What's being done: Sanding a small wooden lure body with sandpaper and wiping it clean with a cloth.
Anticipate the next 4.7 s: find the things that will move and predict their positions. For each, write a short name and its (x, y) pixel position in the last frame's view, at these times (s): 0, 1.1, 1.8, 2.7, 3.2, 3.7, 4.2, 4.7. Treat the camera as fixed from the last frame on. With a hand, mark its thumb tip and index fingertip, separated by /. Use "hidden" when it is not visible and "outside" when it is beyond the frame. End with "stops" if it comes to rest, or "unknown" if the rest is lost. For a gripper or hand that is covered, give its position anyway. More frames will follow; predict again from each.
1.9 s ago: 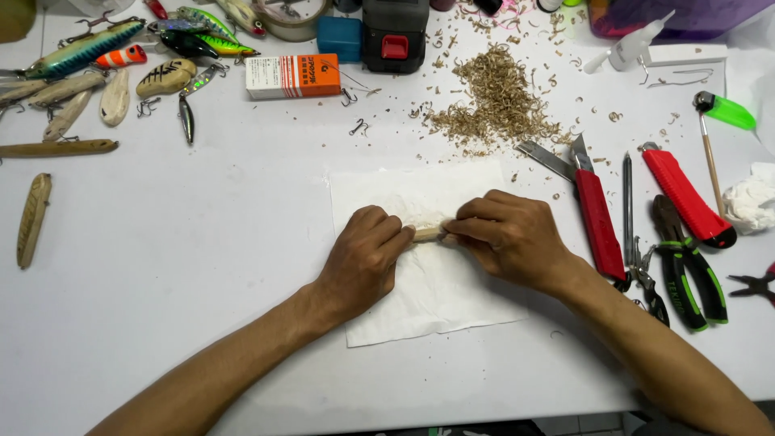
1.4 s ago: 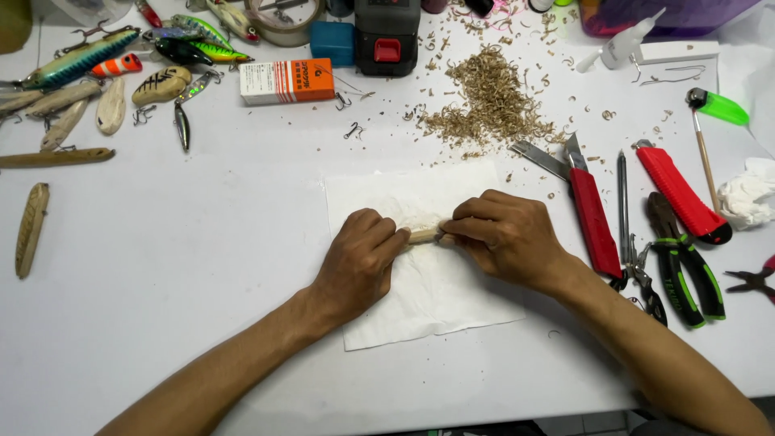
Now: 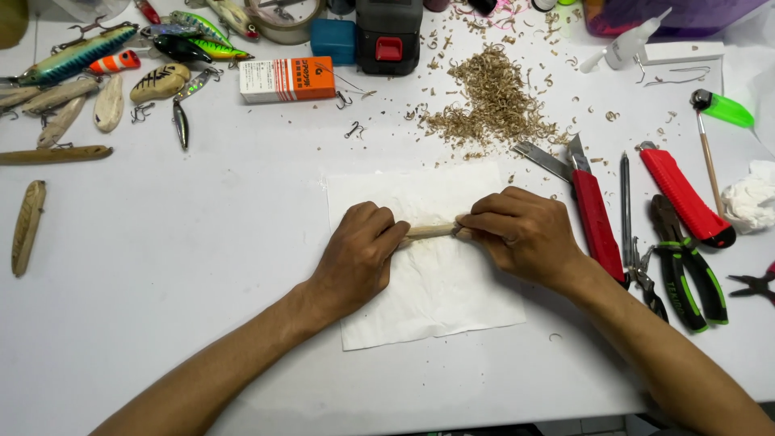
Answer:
dark folded sandpaper: (461, 225) (448, 226) (456, 224) (435, 226) (491, 212) (476, 230) (463, 233) (464, 235)
right hand: (463, 223)/(462, 224) (451, 224)/(451, 224) (461, 222)/(458, 223) (442, 222)/(440, 223) (479, 214)/(480, 204) (469, 232)/(472, 224) (466, 232)/(467, 230) (464, 232)/(469, 231)

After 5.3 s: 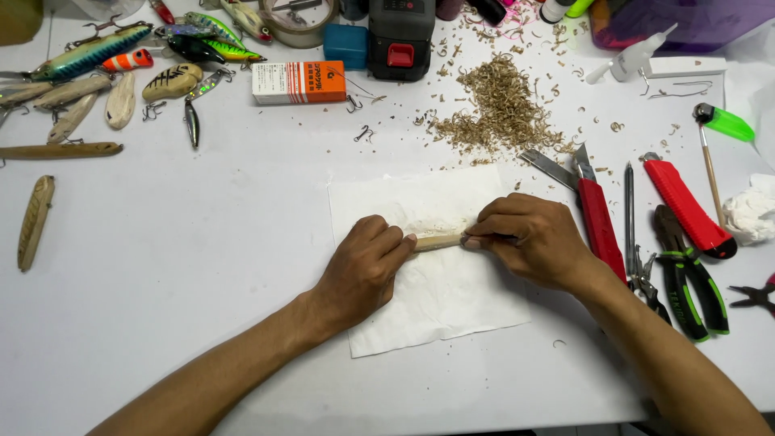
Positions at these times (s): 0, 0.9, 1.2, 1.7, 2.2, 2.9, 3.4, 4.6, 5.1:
dark folded sandpaper: (471, 239) (447, 239) (468, 235) (438, 239) (435, 234) (453, 234) (429, 237) (438, 232) (430, 235)
left hand: (406, 246)/(411, 252) (406, 246)/(412, 248) (401, 245)/(409, 248) (395, 240)/(408, 243) (396, 237)/(408, 237) stops
right hand: (468, 235)/(473, 235) (448, 235)/(454, 236) (462, 235)/(469, 235) (448, 236)/(446, 238) (442, 230)/(441, 234) (460, 232)/(462, 234) (439, 233)/(437, 237) (445, 227)/(447, 233) (439, 232)/(441, 235)

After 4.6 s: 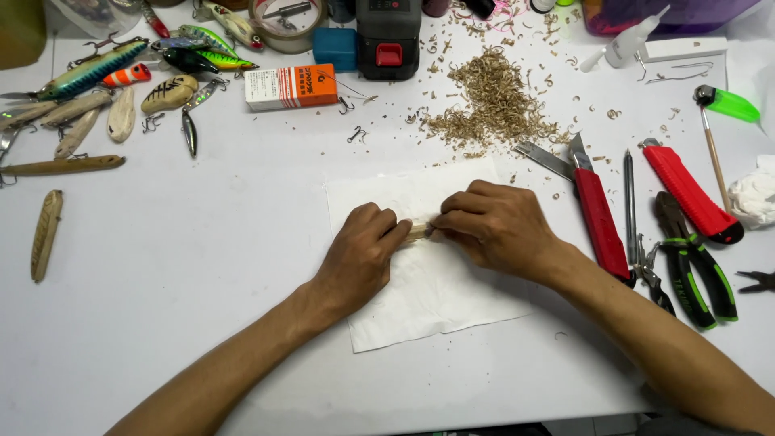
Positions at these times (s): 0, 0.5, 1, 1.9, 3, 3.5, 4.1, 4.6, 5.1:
dark folded sandpaper: (432, 228) (425, 231) (433, 231) (462, 233) (440, 227) (422, 229) (492, 206) (464, 234) (468, 234)
right hand: (439, 223)/(441, 229) (433, 228)/(436, 231) (443, 227)/(444, 231) (466, 233)/(468, 232) (447, 224)/(446, 226) (431, 224)/(429, 228) (487, 207)/(483, 195) (466, 236)/(470, 230) (470, 236)/(471, 232)

